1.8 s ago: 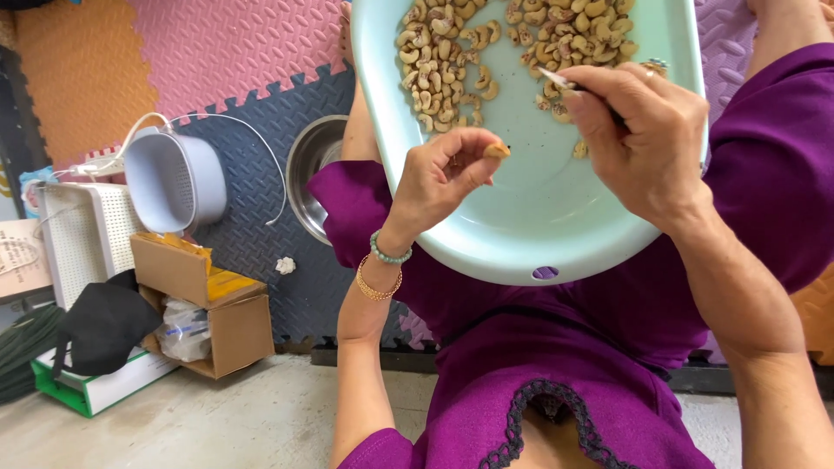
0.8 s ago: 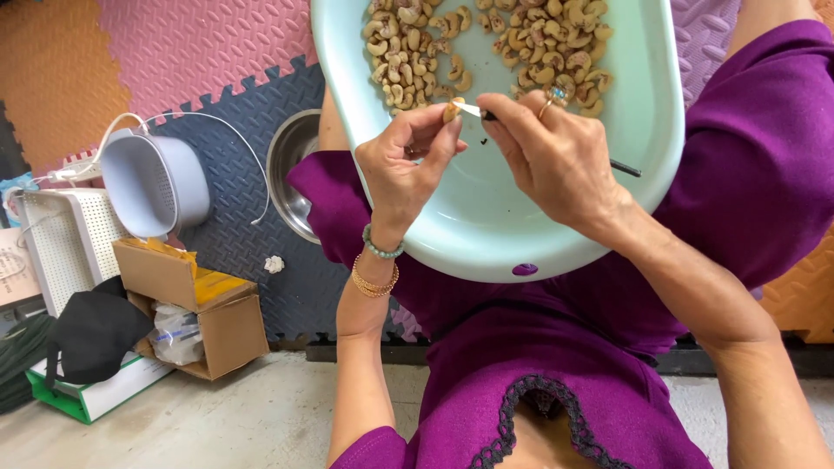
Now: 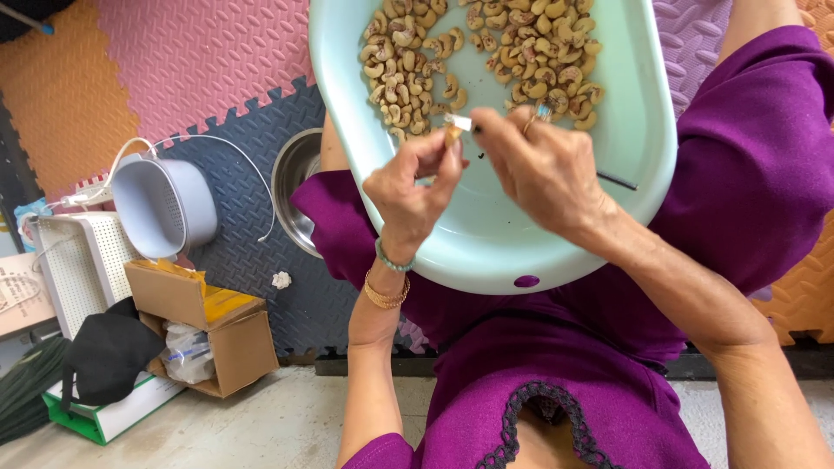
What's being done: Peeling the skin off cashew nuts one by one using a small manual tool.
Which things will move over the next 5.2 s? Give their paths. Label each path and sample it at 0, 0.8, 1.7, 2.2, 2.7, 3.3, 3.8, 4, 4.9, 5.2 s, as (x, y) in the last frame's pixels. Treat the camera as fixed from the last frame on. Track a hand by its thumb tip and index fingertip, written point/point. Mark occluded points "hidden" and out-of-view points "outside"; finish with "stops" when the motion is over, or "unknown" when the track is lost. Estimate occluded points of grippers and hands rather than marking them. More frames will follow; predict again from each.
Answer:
small black-handled craft knife: (537, 151) (529, 149) (536, 123) (536, 119) (538, 115) (525, 142) (529, 143) (529, 142) (539, 128) (538, 139)
cashew nut: (452, 133) (432, 133) hidden hidden hidden hidden hidden hidden hidden hidden
cashew nut: hidden hidden hidden hidden (436, 74) (451, 108) stops
left hand: (460, 143)/(451, 134) (430, 144)/(423, 129) (275, 179)/(259, 165) (403, 57)/(394, 56) (429, 86)/(432, 58) (454, 137)/(457, 88) (450, 143)/(452, 93) (451, 145)/(452, 97) (452, 144)/(445, 97) (461, 140)/(452, 98)
right hand: (490, 124)/(473, 114) (489, 131)/(475, 118) (503, 110)/(496, 94) (501, 107)/(495, 92) (504, 109)/(495, 88) (478, 135)/(464, 113) (482, 138)/(473, 121) (481, 141)/(472, 123) (491, 119)/(484, 99) (483, 131)/(473, 117)

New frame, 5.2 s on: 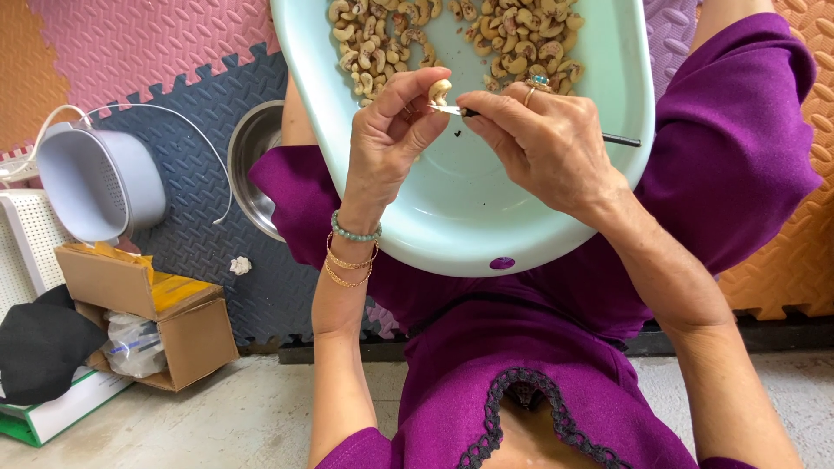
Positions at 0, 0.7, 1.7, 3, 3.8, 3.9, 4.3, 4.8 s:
small black-handled craft knife: (532, 125) (533, 122) (532, 122) (539, 116) (538, 117) (539, 117) (524, 111) (504, 111)
cashew nut: (439, 92) (440, 96) (435, 99) (429, 105) (425, 102) (424, 102) (433, 108) (453, 112)
left hand: (450, 124)/(443, 77) (450, 124)/(442, 82) (439, 130)/(437, 73) (419, 125)/(441, 88) (414, 118)/(442, 88) (413, 117)/(442, 88) (425, 127)/(444, 95) (449, 134)/(459, 90)
right hand: (474, 114)/(464, 98) (475, 103)/(466, 88) (471, 114)/(463, 97) (473, 99)/(462, 84) (470, 101)/(459, 88) (471, 98)/(458, 87) (469, 104)/(472, 78) (463, 112)/(475, 92)

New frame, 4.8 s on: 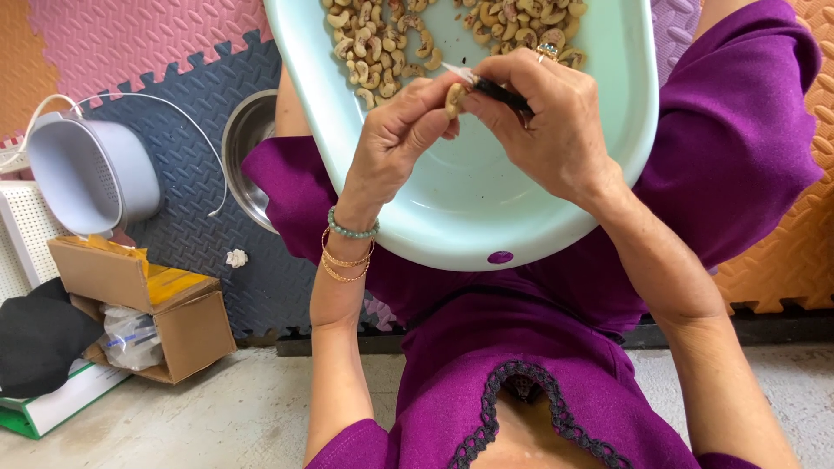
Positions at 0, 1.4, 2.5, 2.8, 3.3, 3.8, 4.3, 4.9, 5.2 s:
small black-handled craft knife: (508, 99) (521, 106) (529, 122) (526, 119) (521, 126) (525, 130) (527, 131) (528, 128) (531, 126)
cashew nut: (455, 100) (454, 118) (434, 107) (433, 105) (420, 100) (423, 104) stops
left hand: (450, 123)/(461, 78) (471, 138)/(460, 96) (442, 141)/(431, 82) (442, 140)/(430, 82) (434, 136)/(415, 86) (438, 131)/(418, 90) (440, 133)/(427, 88) stops
right hand: (465, 100)/(478, 79) (466, 118)/(467, 73) (466, 117)/(469, 102) (464, 114)/(469, 97) (461, 117)/(464, 100) (470, 120)/(462, 106) (473, 120)/(465, 110) stops

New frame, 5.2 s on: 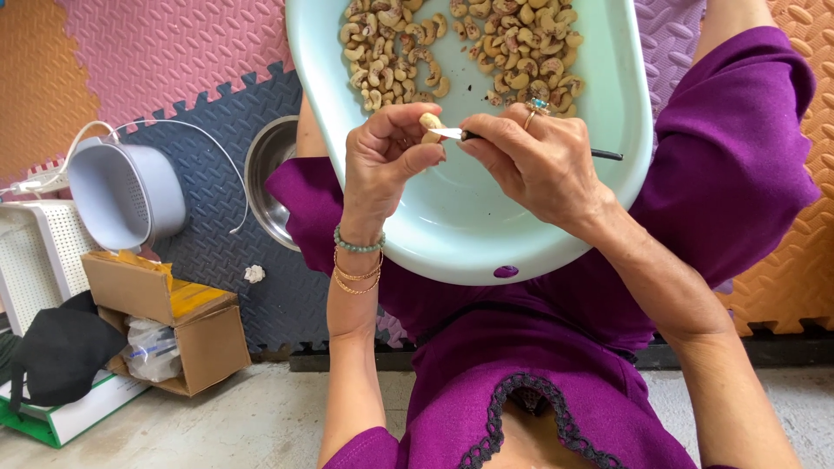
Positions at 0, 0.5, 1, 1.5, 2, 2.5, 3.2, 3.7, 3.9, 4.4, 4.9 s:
cashew nut: (430, 126) (432, 124) (432, 126) (442, 135) (439, 131) (438, 134) (281, 151) hidden hidden hidden hidden
left hand: (442, 152)/(433, 111) (438, 148)/(431, 105) (439, 149)/(432, 109) (447, 162)/(438, 117) (454, 153)/(438, 116) (453, 155)/(437, 119) (301, 171)/(272, 145) (261, 178)/(230, 162) (274, 118)/(266, 96) (367, 71)/(368, 59) (412, 101)/(412, 56)
right hand: (472, 135)/(464, 126) (469, 137)/(462, 129) (470, 135)/(463, 127) (473, 123)/(477, 107) (472, 134)/(466, 126) (473, 137)/(468, 129) (479, 119)/(484, 99) (476, 114)/(482, 98) (476, 115)/(480, 100) (475, 116)/(480, 101) (475, 122)/(477, 104)

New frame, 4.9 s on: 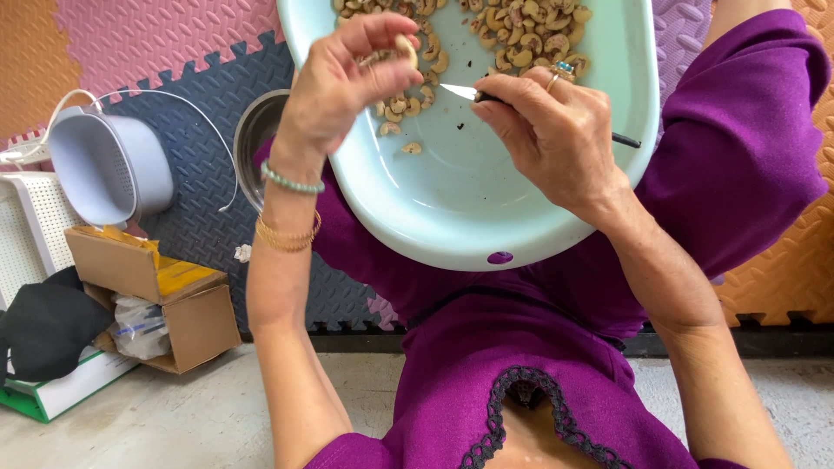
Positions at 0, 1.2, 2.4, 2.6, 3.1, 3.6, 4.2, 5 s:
cashew nut: (407, 51) (434, 105) (434, 107) (433, 107) (434, 107) (427, 106) (434, 108) (435, 107)
left hand: (412, 78)/(412, 28) (443, 140)/(443, 81) (445, 143)/(445, 87) (445, 141)/(441, 84) (445, 142)/(440, 83) (443, 139)/(431, 86) (450, 141)/(439, 89) (448, 141)/(441, 85)
right hand: (477, 101)/(481, 82) (469, 114)/(468, 105) (469, 107)/(467, 96) (478, 105)/(481, 86) (469, 118)/(470, 106) (467, 112)/(470, 99) (465, 116)/(466, 107) (463, 115)/(465, 104)

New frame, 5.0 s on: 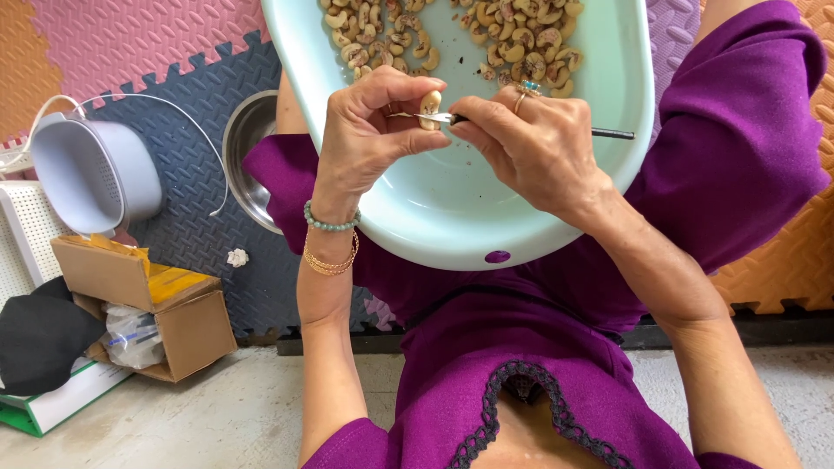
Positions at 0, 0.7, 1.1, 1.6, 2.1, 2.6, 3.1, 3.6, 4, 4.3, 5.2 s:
small black-handled craft knife: (525, 126) (525, 127) (532, 122) (540, 116) (530, 121) (540, 118) (534, 117) (525, 124) (525, 122) stops
cashew nut: (430, 109) (426, 107) (429, 108) (430, 110) (431, 108) (431, 105) (435, 101) (420, 89) (421, 88) (423, 91) (428, 93)
left hand: (443, 144)/(436, 87) (439, 143)/(429, 82) (440, 143)/(434, 84) (439, 145)/(436, 87) (438, 144)/(437, 82) (434, 141)/(435, 80) (433, 134)/(436, 72) (425, 130)/(411, 66) (428, 129)/(410, 67) (428, 130)/(414, 69) (431, 130)/(419, 72)
right hand: (458, 117)/(460, 105) (460, 119)/(464, 105) (463, 111)/(465, 101) (469, 100)/(473, 83) (466, 114)/(468, 100) (469, 101)/(471, 87) (469, 101)/(472, 84) (465, 109)/(465, 94) (464, 109)/(467, 96) (465, 102)/(468, 89) (467, 109)/(469, 97)

